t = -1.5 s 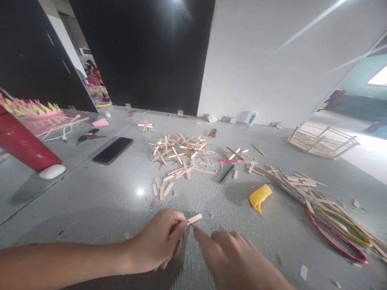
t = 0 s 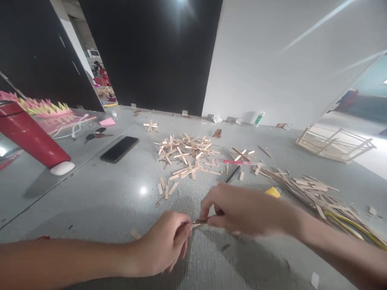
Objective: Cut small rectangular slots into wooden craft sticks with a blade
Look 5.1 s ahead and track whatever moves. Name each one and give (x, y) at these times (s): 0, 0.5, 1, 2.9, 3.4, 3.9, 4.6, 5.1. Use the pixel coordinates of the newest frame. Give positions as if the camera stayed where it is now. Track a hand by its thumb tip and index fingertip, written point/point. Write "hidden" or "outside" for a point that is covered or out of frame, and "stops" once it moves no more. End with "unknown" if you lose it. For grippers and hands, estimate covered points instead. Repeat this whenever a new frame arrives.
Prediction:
slotted wooden craft stick: (194, 225) (199, 206) (194, 196) hidden (208, 232) (195, 202) stops
slim metal craft knife: (201, 221) (207, 217) (213, 220) (210, 222) (210, 221) (213, 225) (208, 217) (205, 215)
left hand: (200, 229)/(189, 250) (199, 220)/(190, 241) (192, 209)/(197, 224) unknown
right hand: (217, 224)/(210, 230) (229, 239)/(213, 220) (228, 234)/(218, 222) (226, 237)/(216, 224) (229, 235)/(217, 221) (236, 244)/(220, 226) (231, 246)/(215, 211) (228, 246)/(213, 212)

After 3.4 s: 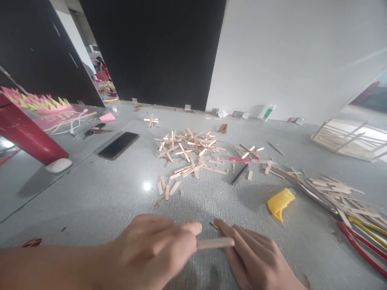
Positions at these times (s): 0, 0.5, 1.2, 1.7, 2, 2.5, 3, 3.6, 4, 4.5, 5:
slotted wooden craft stick: (213, 243) (197, 205) (201, 208) (200, 207) (200, 206) (208, 211) (197, 208) (197, 203) (195, 207) (198, 207) (197, 209)
slim metal craft knife: (214, 226) (218, 233) (212, 224) (209, 221) (207, 222) (210, 220) (201, 217) (200, 209) (199, 210) (200, 214) (199, 217)
left hand: (188, 243)/(199, 249) (198, 219)/(200, 249) (203, 219)/(191, 249) (201, 222)/(196, 248) (201, 221)/(190, 243) (210, 228)/(193, 248) (207, 217)/(192, 242) (203, 218)/(191, 240) (203, 224)/(192, 239) (206, 220)/(192, 241) (206, 221)/(191, 243)
right hand: (236, 244)/(223, 228) (245, 257)/(226, 234) (240, 260)/(221, 218) (235, 258)/(218, 218) (239, 256)/(220, 220) (259, 260)/(225, 228) (246, 253)/(211, 222) (240, 235)/(214, 221) (234, 220)/(220, 224) (239, 236)/(215, 225) (241, 257)/(211, 221)

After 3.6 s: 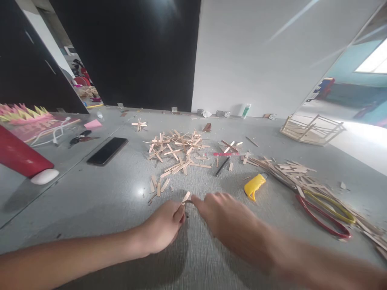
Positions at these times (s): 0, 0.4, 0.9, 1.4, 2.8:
right hand: (222, 217)/(202, 210) (216, 206)/(205, 211) (221, 218)/(202, 213) (224, 236)/(199, 211) (222, 227)/(200, 216)

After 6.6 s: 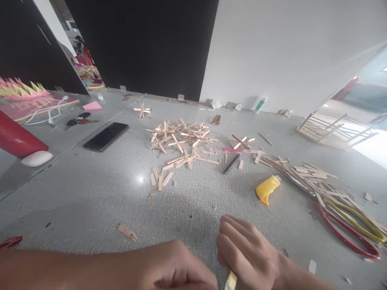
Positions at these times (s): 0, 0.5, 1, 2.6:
slotted wooden craft stick: (231, 282) (219, 241) (201, 202) (199, 207)
slim metal craft knife: hidden hidden (205, 215) (245, 242)
left hand: (235, 274)/outside (212, 243)/(199, 280) (199, 212)/(196, 240) (190, 233)/(188, 251)
right hand: (231, 247)/(227, 272) (223, 234)/(219, 252) (222, 230)/(210, 237) (239, 237)/(236, 256)

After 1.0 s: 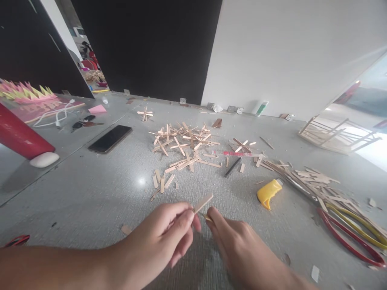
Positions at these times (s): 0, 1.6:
slim metal craft knife: (207, 218) (246, 245)
left hand: (200, 214)/(198, 243) (192, 235)/(190, 253)
right hand: (223, 233)/(212, 240) (241, 240)/(237, 259)

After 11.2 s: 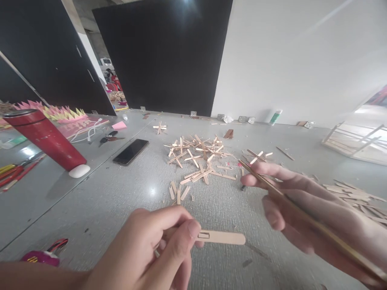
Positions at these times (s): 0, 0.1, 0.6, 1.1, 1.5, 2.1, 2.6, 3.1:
slotted wooden craft stick: hidden (223, 242) (211, 236) (209, 234) stops
slim metal craft knife: (311, 226) (290, 231) (266, 252) (245, 216) (244, 217) (246, 222) (245, 224) (244, 227)
right hand: (274, 186)/(254, 173) (263, 194)/(251, 187) (227, 227)/(222, 223) (218, 223)/(218, 237) (216, 224)/(216, 237) (216, 226)/(216, 241) (215, 227)/(212, 237) (215, 229)/(219, 247)

